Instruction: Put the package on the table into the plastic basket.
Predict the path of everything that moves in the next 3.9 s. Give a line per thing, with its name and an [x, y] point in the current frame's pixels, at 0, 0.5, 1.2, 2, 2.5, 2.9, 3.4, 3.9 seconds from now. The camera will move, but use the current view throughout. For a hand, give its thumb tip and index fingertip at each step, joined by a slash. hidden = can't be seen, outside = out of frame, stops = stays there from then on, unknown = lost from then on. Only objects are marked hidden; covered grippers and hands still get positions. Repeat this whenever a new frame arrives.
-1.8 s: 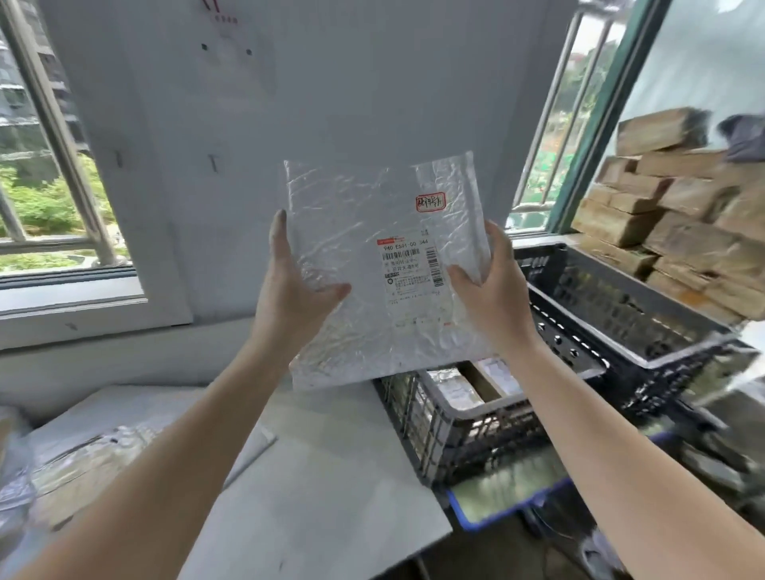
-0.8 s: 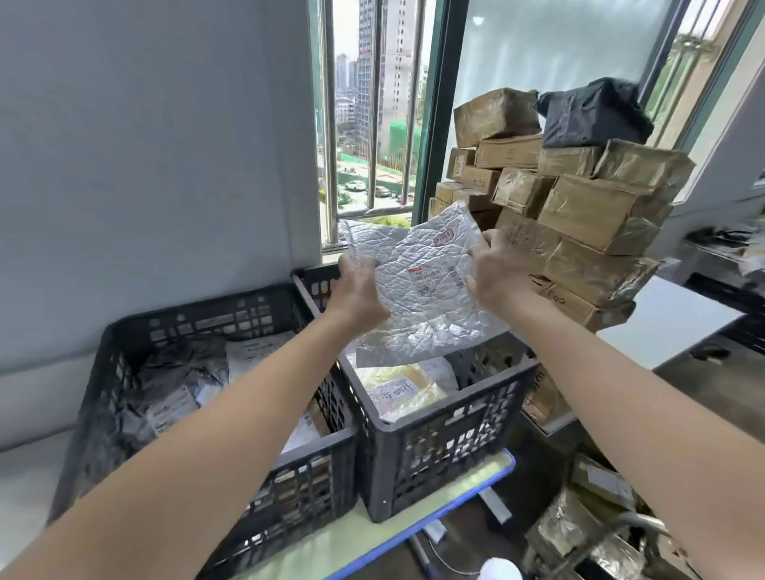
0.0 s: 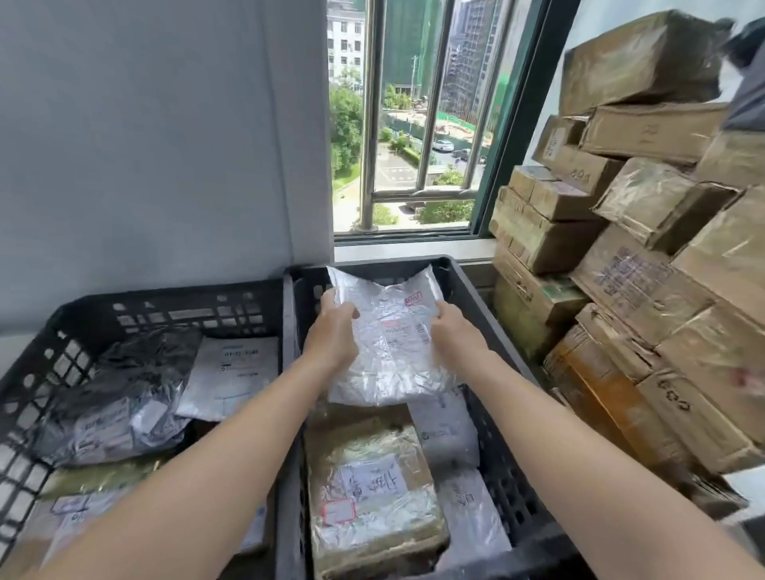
white bubble mailer with red sticker: [388, 337] [382, 367] [386, 355] [385, 362] [382, 367] [383, 362] [355, 360] [355, 360]
left hand: [335, 341]/[352, 322] [393, 369]/[365, 370] [404, 401]/[382, 388] [374, 383]/[359, 382] [369, 389]/[356, 363] [376, 376]/[360, 350] [371, 330]/[351, 298] [126, 383]/[90, 329]
right hand: [445, 325]/[436, 309] [422, 373]/[420, 367] [405, 403]/[397, 371] [399, 415]/[392, 392] [392, 388]/[399, 356] [393, 384]/[399, 350] [387, 340]/[388, 305] [149, 376]/[164, 305]

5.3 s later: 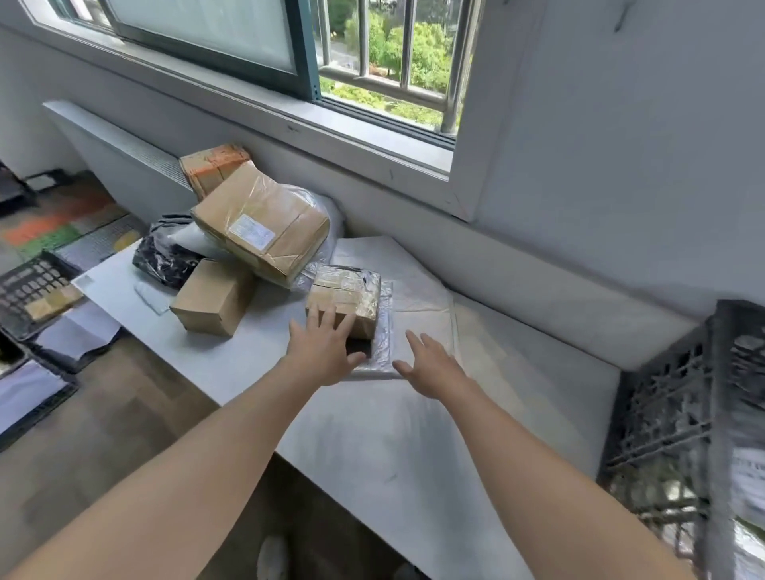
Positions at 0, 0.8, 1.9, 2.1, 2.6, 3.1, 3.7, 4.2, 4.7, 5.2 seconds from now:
small dark gray pouch with label: [359, 348] [336, 349] [393, 292] [396, 278] [382, 209] [368, 150] [456, 192] outside hidden hidden
left hand: [364, 349]/[351, 306] [321, 313]/[347, 289] [383, 274]/[389, 282] [381, 257]/[390, 265] [373, 198]/[381, 186] [364, 144]/[372, 122] [430, 188]/[435, 141] [716, 374]/outside unknown
right hand: [396, 360]/[410, 329] [356, 358]/[356, 360] [433, 267]/[432, 279] [419, 274]/[420, 286] [427, 202]/[428, 204] [403, 162]/[415, 154] [484, 208]/[491, 192] outside unknown

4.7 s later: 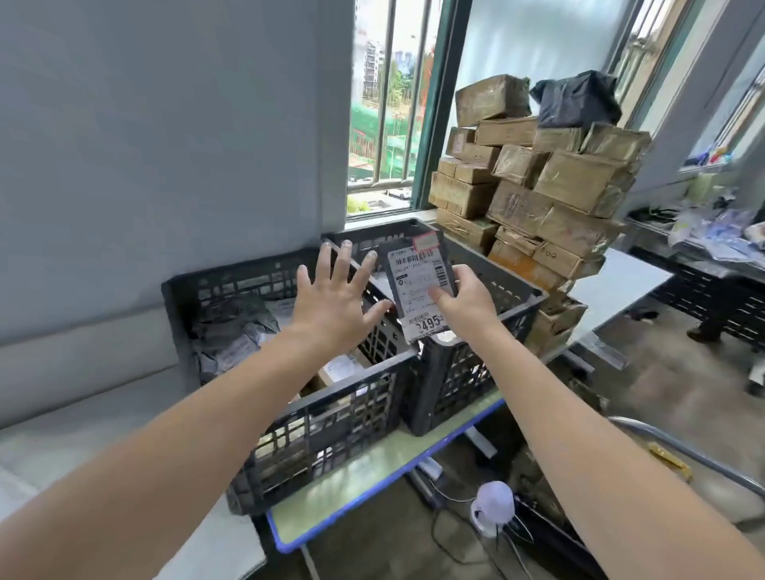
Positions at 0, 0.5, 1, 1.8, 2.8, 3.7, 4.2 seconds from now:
small dark gray pouch with label: [420, 286] [471, 281] [470, 319] [476, 344] [480, 332] hidden hidden
left hand: [388, 296]/[371, 245] [454, 271]/[442, 239] [462, 316]/[447, 288] [465, 318]/[436, 291] [459, 309]/[430, 273] [246, 378]/[149, 316] outside
right hand: [429, 282]/[437, 276] [477, 276]/[484, 264] [478, 314]/[482, 314] [465, 327]/[465, 326] [466, 310]/[439, 296] [270, 345]/[244, 276] outside

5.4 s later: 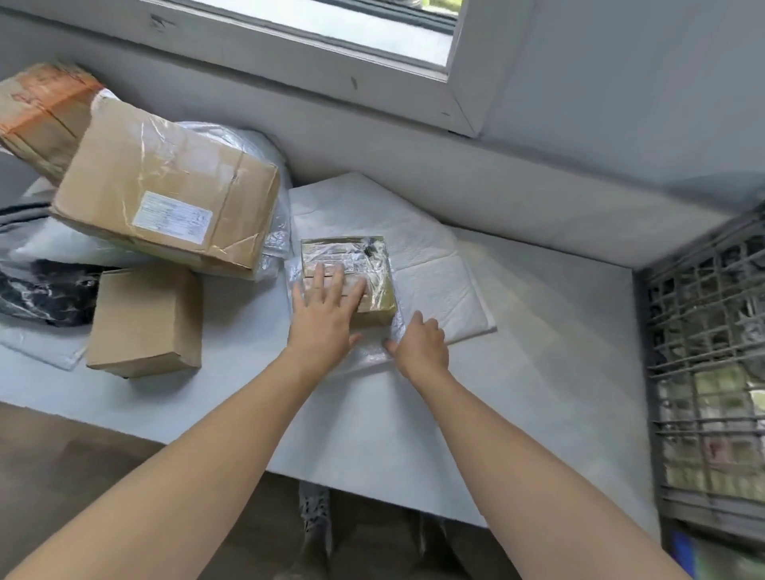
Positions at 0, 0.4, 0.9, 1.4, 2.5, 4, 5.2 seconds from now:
white mailer with blue label: [365, 341] [377, 323] [406, 317] [470, 307] [597, 218] [586, 55] hidden
small taped cardboard box: [349, 279] [341, 271] [366, 283] [405, 286] [419, 307] stops
left hand: [363, 328]/[361, 271] [320, 309]/[353, 266] [367, 314]/[413, 271] [396, 320]/[452, 291] [536, 221]/[545, 225] [502, 105]/[398, 28] unknown
right hand: [387, 338]/[416, 319] [421, 331]/[424, 323] [458, 314]/[446, 307] [545, 315]/[528, 304] [696, 209]/[681, 194] [687, 100]/[683, 129] unknown

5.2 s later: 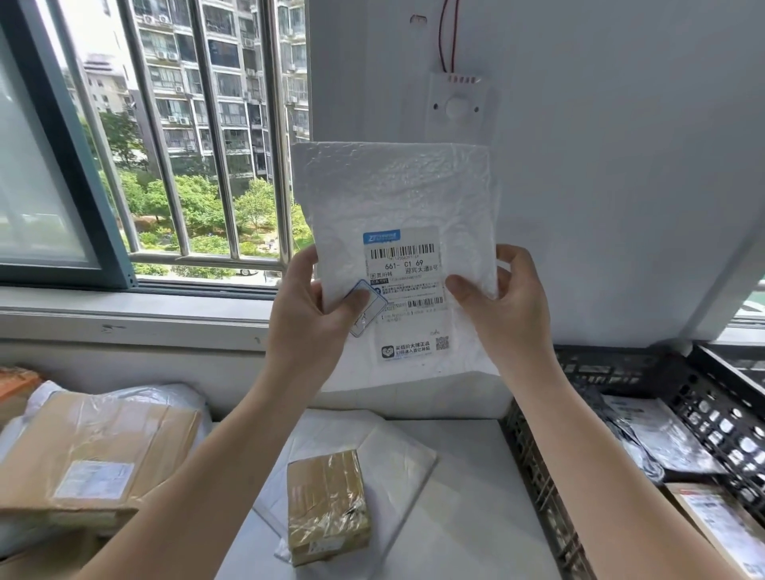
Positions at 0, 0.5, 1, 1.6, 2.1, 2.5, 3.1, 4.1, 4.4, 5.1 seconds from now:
white mailer with blue label: [400, 265] [414, 270] [472, 288] [582, 337] [763, 405] outside [751, 535] stops
left hand: [367, 294]/[343, 248] [380, 300]/[356, 251] [434, 313]/[417, 266] [527, 346]/[504, 291] [726, 411]/[700, 358] [764, 504]/[701, 440] [752, 569]/[691, 500] outside/[704, 459] [730, 497]/[668, 419] outside/[403, 534]
right hand: [447, 276]/[481, 256] [461, 281]/[494, 261] [510, 296]/[542, 278] [644, 336]/[679, 316] outside outside outside/[737, 519] outside/[703, 441] [728, 481]/[689, 407] [500, 575]/[482, 476]

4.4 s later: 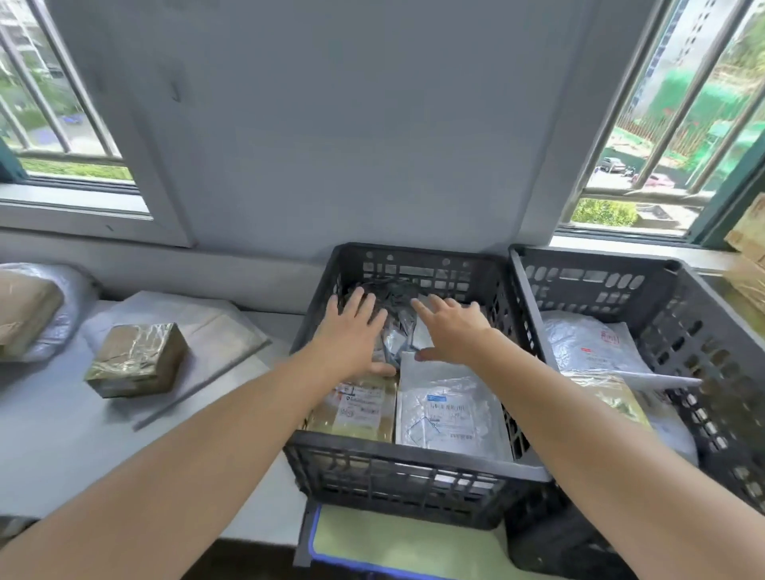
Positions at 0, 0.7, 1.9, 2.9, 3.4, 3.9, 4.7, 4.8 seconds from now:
small white envelope: hidden hidden [81, 370] [107, 390] [47, 360] [38, 334] [50, 310] [50, 306]
left hand: [395, 366]/[383, 301] [41, 408]/[13, 338] [91, 403]/[73, 356] [95, 389]/[91, 403] [34, 338]/[44, 333] outside/[16, 299] [6, 280]/[2, 281] [4, 277]/outside
right hand: [413, 356]/[414, 293] [83, 375]/[110, 311] [119, 385]/[123, 343] [128, 383]/[116, 351] [64, 367]/[84, 352] [64, 331]/[67, 332] [76, 295]/[108, 287] [73, 292]/[98, 286]

